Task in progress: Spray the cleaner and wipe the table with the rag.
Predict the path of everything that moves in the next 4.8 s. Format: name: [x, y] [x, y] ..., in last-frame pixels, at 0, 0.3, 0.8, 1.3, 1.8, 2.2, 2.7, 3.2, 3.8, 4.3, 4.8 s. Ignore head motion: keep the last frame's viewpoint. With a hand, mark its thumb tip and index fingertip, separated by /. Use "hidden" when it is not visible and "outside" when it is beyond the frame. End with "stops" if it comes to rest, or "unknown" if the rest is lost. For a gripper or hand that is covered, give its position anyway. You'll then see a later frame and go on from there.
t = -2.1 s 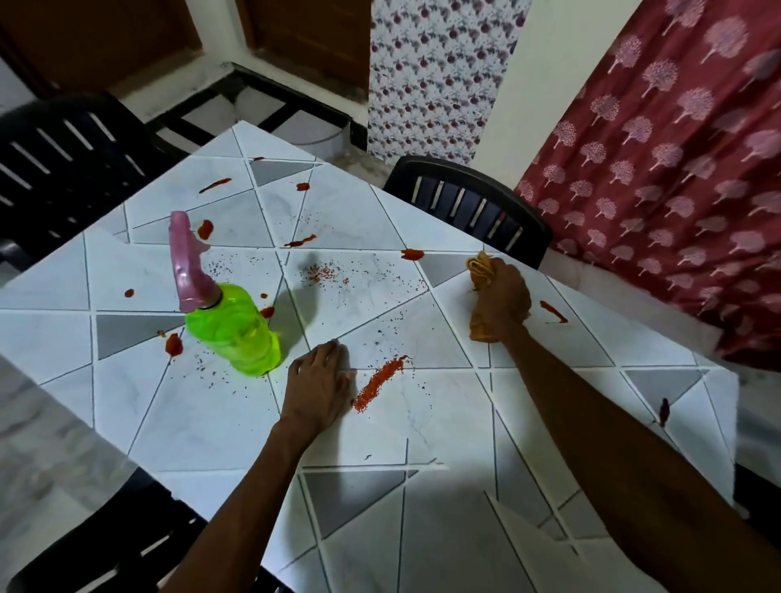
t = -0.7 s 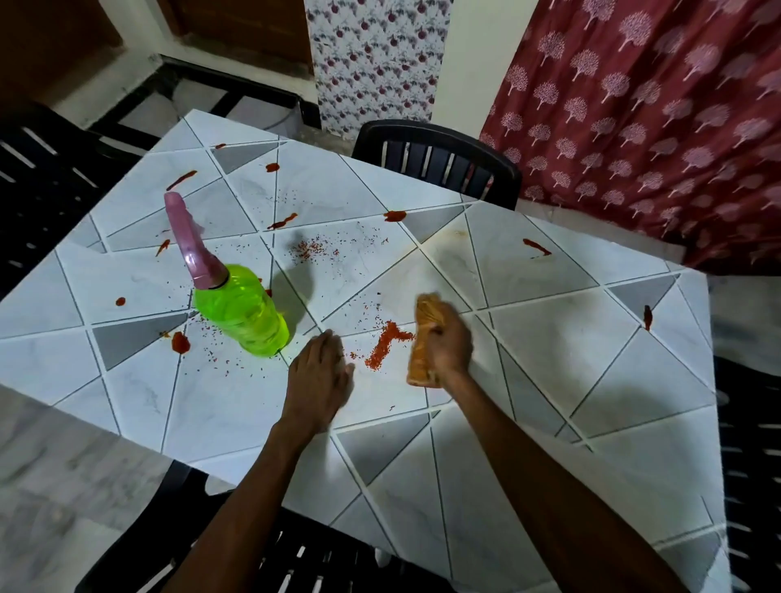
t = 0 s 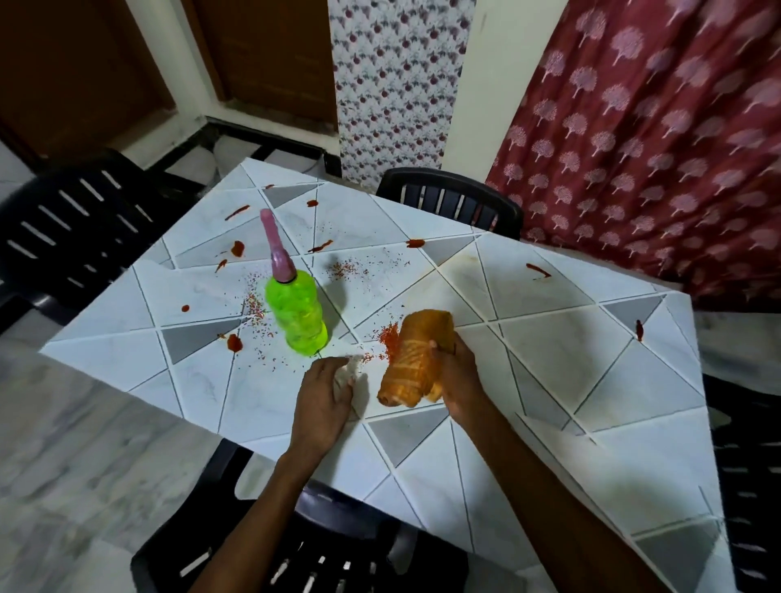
green spray bottle with pink trigger: [292, 300] [292, 300] [292, 300] [301, 302] [314, 317] [406, 390] [570, 455] [609, 460] [603, 463] stops
orange rag: [416, 357] [379, 397] [331, 393] [312, 370] [321, 402] [405, 512] [503, 567] [536, 577] [442, 478] [406, 377] [357, 307]
left hand: [350, 380]/[351, 360] [287, 380]/[291, 358] [251, 345]/[238, 306] [294, 287]/[277, 224] [304, 307]/[318, 250] [413, 393]/[434, 329] [629, 475]/[645, 407] [684, 481]/[701, 400] [441, 384]/[449, 366] [331, 320]/[340, 294] [311, 299]/[329, 277]
right hand: [418, 336]/[428, 330] [397, 386]/[398, 376] [331, 375]/[366, 371] [319, 364]/[336, 359] [328, 401]/[353, 401] [416, 520]/[438, 516] [525, 585]/[534, 577] outside/[567, 590] [452, 477]/[463, 476] [411, 375]/[421, 371] [350, 306]/[370, 296]

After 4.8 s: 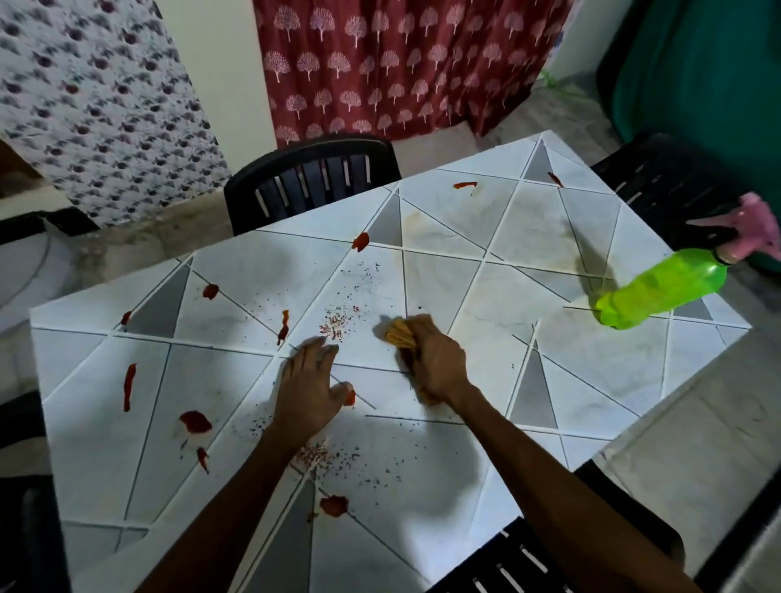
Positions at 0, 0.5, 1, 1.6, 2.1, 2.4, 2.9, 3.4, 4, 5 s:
orange rag: [406, 348] [419, 348] [343, 352] [420, 289] [335, 304] [331, 353] [360, 222] [289, 331] [305, 283] [298, 427]
pile of red crumbs: [448, 345] [448, 345] [360, 396] [347, 412] [347, 412] [347, 412] [347, 412] [347, 412] [347, 412] [350, 448]
left hand: [347, 385]/[334, 347] [314, 372]/[311, 354] [282, 375]/[281, 359] [272, 353]/[253, 336] [256, 349]/[251, 337] [256, 344]/[252, 338] [253, 352]/[249, 336] [248, 357]/[246, 343] [239, 369]/[223, 348] [214, 442]/[219, 423]
right hand: [402, 354]/[402, 328] [428, 344]/[413, 312] [346, 364]/[336, 334] [433, 285]/[418, 263] [321, 301]/[317, 285] [336, 355]/[313, 335] [352, 209]/[345, 196] [309, 337]/[277, 325] [305, 271]/[286, 253] [302, 417]/[271, 393]

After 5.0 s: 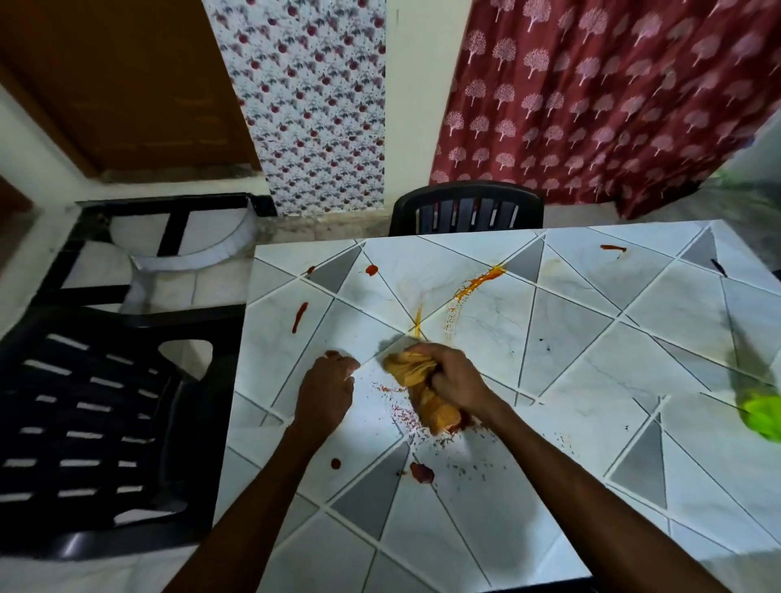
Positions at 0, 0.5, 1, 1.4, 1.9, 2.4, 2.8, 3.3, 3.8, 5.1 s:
orange rag: [421, 388] [389, 334] [348, 273] [342, 341] [328, 304] [314, 390] [359, 373] [343, 278] [356, 362] [333, 382]
pile of red crumbs: [458, 424] [447, 411] stops
left hand: [348, 378]/[354, 366] [311, 356]/[294, 339] [297, 353]/[286, 334] [287, 366]/[287, 354] [277, 388]/[266, 366] [265, 394]/[260, 374] [293, 384]/[284, 361] [294, 376]/[284, 354] [294, 369]/[285, 352] [274, 423]/[273, 402]
right hand: [430, 378]/[406, 355] [398, 328]/[380, 303] [348, 271]/[346, 259] [344, 344]/[331, 331] [333, 299]/[317, 284] [320, 389]/[310, 389] [373, 374]/[347, 365] [338, 263]/[332, 255] [356, 356]/[343, 354] [344, 377]/[324, 369]

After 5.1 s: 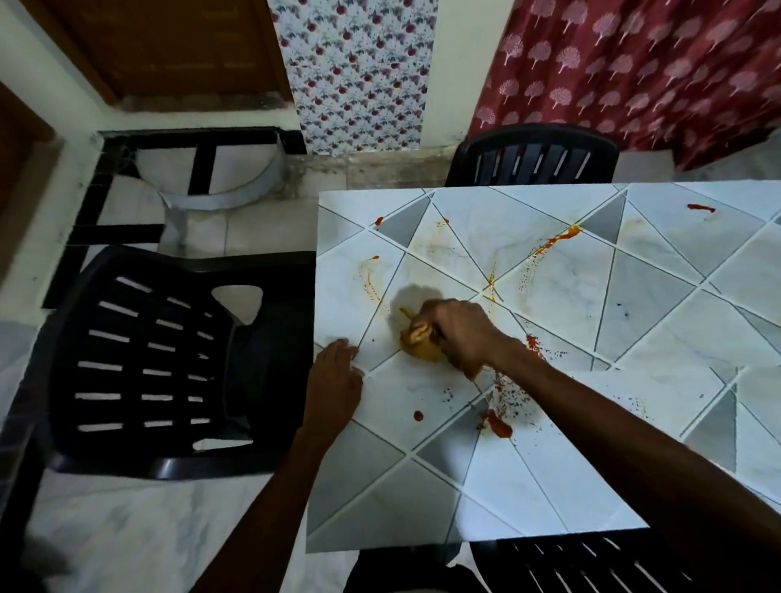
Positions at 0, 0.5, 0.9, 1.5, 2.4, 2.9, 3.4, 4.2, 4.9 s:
orange rag: [422, 340] [382, 376] [436, 408] [431, 400] [485, 405] [369, 301] [401, 365] [555, 272] [489, 333]
pile of red crumbs: [531, 348] [531, 348] [531, 348] [531, 348] [531, 348] [531, 348] [531, 348] [531, 348] [549, 385]
left hand: [356, 374]/[353, 354] [348, 423]/[356, 410] [371, 413]/[370, 415] [360, 430]/[363, 423] [375, 421]/[360, 397] [378, 399]/[365, 373] [373, 396]/[365, 374] [444, 337]/[442, 316] [442, 336]/[450, 316]
right hand: [434, 336]/[412, 327] [391, 378]/[377, 373] [438, 413]/[419, 404] [443, 400]/[424, 387] [488, 398]/[487, 392] [365, 295]/[367, 288] [416, 374]/[392, 363] [570, 267]/[546, 248] [492, 349]/[479, 322]

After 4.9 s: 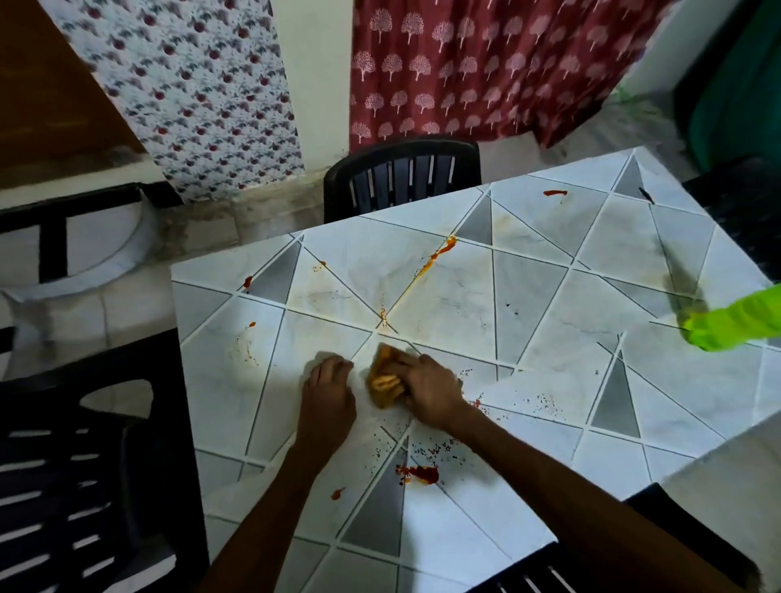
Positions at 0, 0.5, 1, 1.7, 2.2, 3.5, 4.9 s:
orange rag: [389, 377] [448, 417] [480, 428] [524, 414] [577, 346] [646, 415] [506, 361]
pile of red crumbs: [464, 407] [434, 431] stops
left hand: [343, 392]/[348, 367] [369, 410]/[380, 395] [443, 405]/[442, 401] [503, 377]/[508, 380] [429, 369]/[420, 345] [436, 395]/[429, 366] [361, 416]/[372, 394]
right hand: [395, 393]/[377, 367] [470, 412]/[445, 387] [493, 407]/[482, 394] [523, 423]/[523, 379] [575, 342]/[587, 334] [667, 418]/[660, 409] [521, 370]/[509, 354]

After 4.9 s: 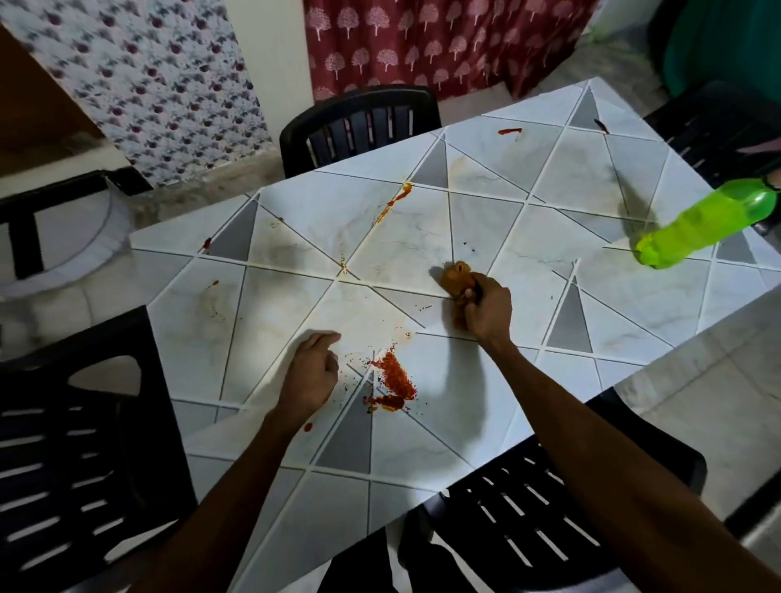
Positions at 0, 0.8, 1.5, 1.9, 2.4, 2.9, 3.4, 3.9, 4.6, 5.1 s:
orange rag: [460, 291] [384, 399] [378, 437] [444, 382] [416, 418] [527, 288] [393, 376] [492, 250] [361, 360] [364, 250]
pile of red crumbs: [394, 379] [371, 430] [355, 428] [364, 443] stops
left hand: [327, 355]/[337, 336] [307, 412]/[309, 390] [296, 443]/[286, 421] [297, 424]/[289, 404] [325, 378]/[322, 359] [346, 335]/[344, 313] [344, 332]/[343, 315] [330, 327]/[324, 315] [310, 352]/[305, 339] [273, 366]/[267, 349]
right hand: [473, 297]/[463, 286] [405, 396]/[384, 382] [400, 446]/[388, 434] [457, 383]/[444, 368] [430, 427]/[424, 406] [542, 298]/[532, 289] [412, 388]/[395, 368] [501, 255]/[495, 245] [381, 365]/[361, 348] [380, 257]/[364, 250]

